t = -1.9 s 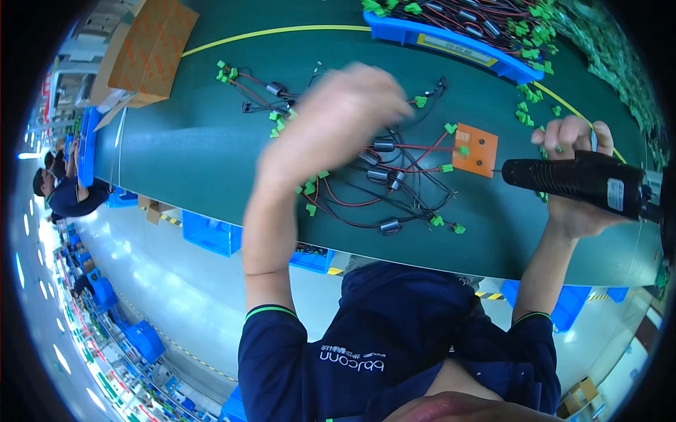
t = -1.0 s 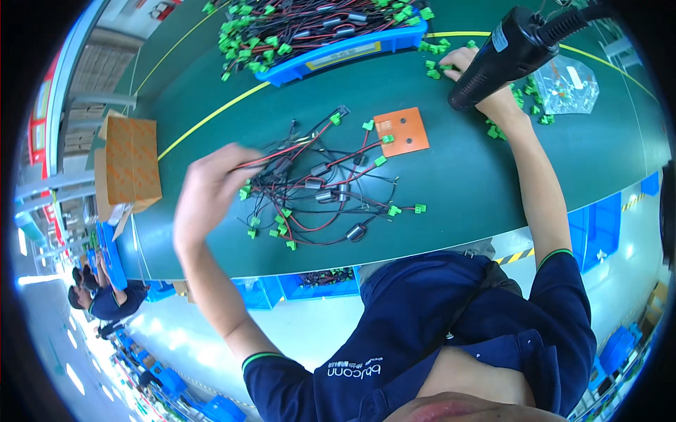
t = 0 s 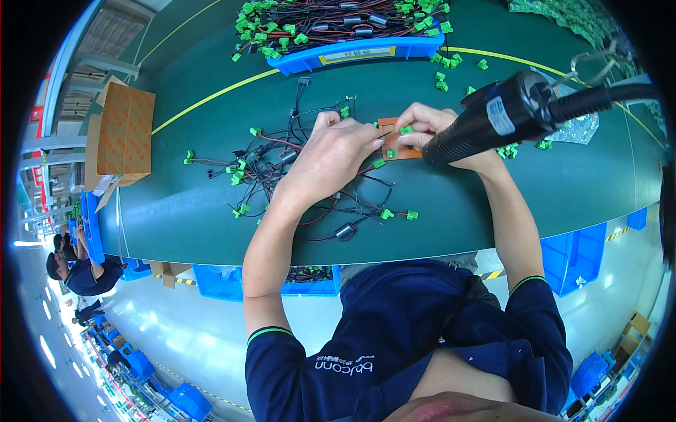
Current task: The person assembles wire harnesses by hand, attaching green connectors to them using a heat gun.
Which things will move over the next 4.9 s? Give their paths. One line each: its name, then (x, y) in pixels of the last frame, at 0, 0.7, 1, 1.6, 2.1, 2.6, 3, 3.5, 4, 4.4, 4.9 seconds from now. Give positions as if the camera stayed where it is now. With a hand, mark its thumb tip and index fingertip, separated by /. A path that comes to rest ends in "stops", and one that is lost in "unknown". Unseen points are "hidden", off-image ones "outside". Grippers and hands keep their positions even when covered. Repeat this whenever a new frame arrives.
black electric screwdriver: (494, 118) (494, 118) (494, 118) (494, 118) (494, 118) (494, 118) (500, 127) (446, 98) (440, 99) (445, 90) (434, 91)
red and black wire harness: (343, 148) (356, 152) (355, 150) (358, 154) (356, 157) (353, 158) (357, 157) stops
small green connector: (406, 130) (405, 131) (406, 122) (403, 132) (397, 143) (390, 148) (394, 147) stops
right hand: (400, 139)/(400, 136) (408, 136)/(404, 122) (409, 128)/(405, 114) (406, 138)/(398, 124) (399, 145)/(398, 133) (399, 155)/(399, 143) (481, 140)/(476, 72) (402, 97)/(418, 67) (384, 104)/(402, 84) (402, 86)/(409, 57) (385, 91)/(393, 77)

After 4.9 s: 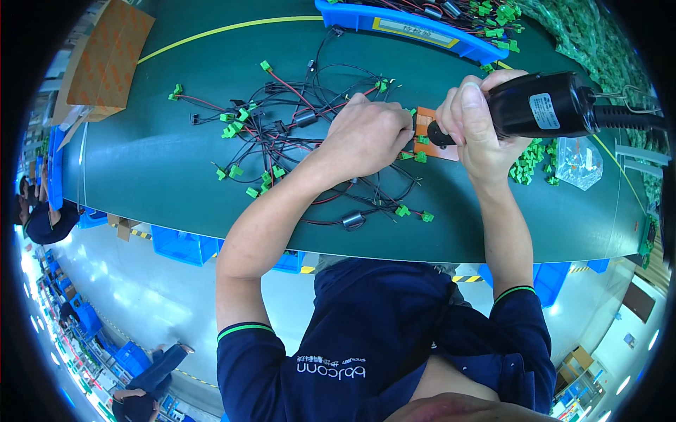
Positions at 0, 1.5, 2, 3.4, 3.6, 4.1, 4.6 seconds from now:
black electric screwdriver: (512, 110) (542, 151) stops
red and black wire harness: (378, 137) (184, 110) hidden hidden hidden hidden hidden
red and black wire harness: hidden hidden (212, 121) (363, 121) (369, 124) (376, 125) (377, 127)
left hand: (408, 133)/(399, 132) (155, 124)/(157, 124) (191, 128)/(191, 117) (389, 134)/(402, 127) (400, 131)/(408, 123) (404, 131)/(406, 120) (403, 127)/(401, 123)
right hand: (463, 87)/(480, 78) (532, 136)/(514, 118) (535, 118)/(535, 108) (440, 123)/(437, 104) (435, 130)/(430, 113) (436, 132)/(433, 117) (436, 134)/(437, 119)

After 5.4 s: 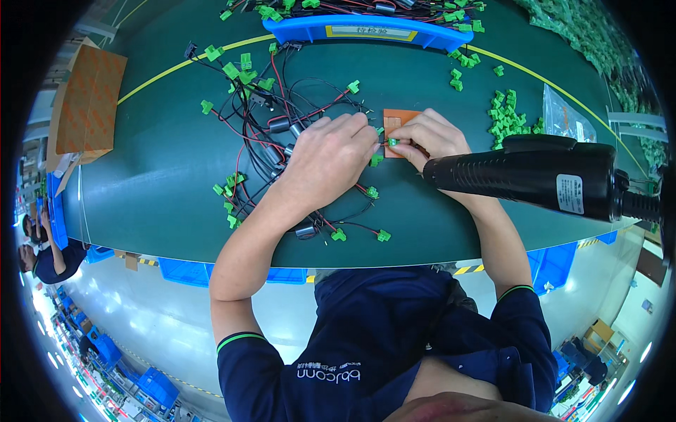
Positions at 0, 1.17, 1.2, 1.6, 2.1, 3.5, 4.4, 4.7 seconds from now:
black electric screwdriver: (525, 175) (496, 116) (494, 116) (486, 112) (492, 114) (556, 137) (550, 116) (552, 114)
red and black wire harness: (344, 147) (350, 145) (349, 146) (351, 147) (351, 147) (187, 143) (166, 140) (129, 162)
small green connector: (393, 142) (395, 142) (395, 142) (395, 142) (397, 142) (170, 93) (108, 99) (66, 146)
left hand: (373, 148)/(366, 143) (376, 142)/(369, 142) (377, 141)/(368, 143) (378, 142)/(369, 141) (378, 142)/(371, 140) (167, 109)/(175, 107) (152, 126)/(157, 121) (114, 147)/(123, 141)
right hand: (394, 150)/(396, 137) (451, 93)/(461, 68) (449, 93)/(459, 68) (426, 94)/(440, 75) (441, 96)/(465, 68) (539, 118)/(556, 94) (513, 99)/(531, 82) (515, 97)/(531, 81)

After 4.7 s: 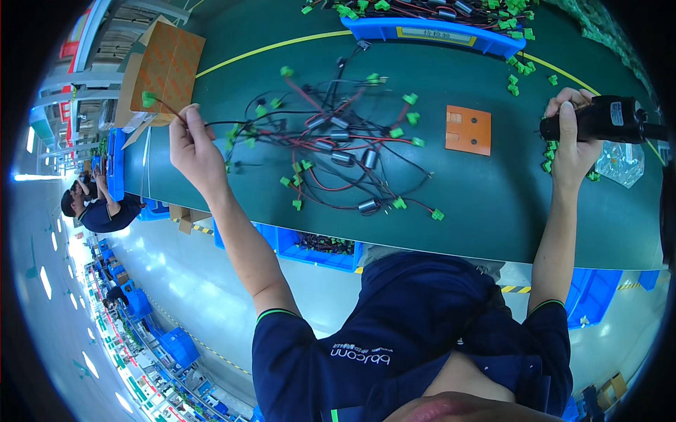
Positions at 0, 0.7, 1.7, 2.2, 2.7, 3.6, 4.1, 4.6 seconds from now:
black electric screwdriver: (595, 120) (581, 128) stops
red and black wire harness: (211, 123) (255, 132) (257, 127) (238, 128) (210, 120) (190, 93) (96, 161) (310, 149)
small green connector: (149, 99) (210, 100) (226, 88) (238, 96) (209, 101) (206, 97) (284, 127) (352, 158)
left hand: (198, 108)/(207, 105) (226, 115)/(241, 108) (239, 109)/(248, 99) (214, 111)/(212, 105) (182, 108)/(185, 109) (180, 99)/(192, 80) (83, 160)/(93, 139) (308, 143)/(303, 143)
right hand: (563, 103)/(577, 88) (562, 355)/(583, 366) (372, 189)/(364, 180) (273, 126)/(276, 117) (317, 162)/(311, 156) (197, 68)/(196, 68) (346, 59)/(340, 52) (459, 129)/(458, 119)

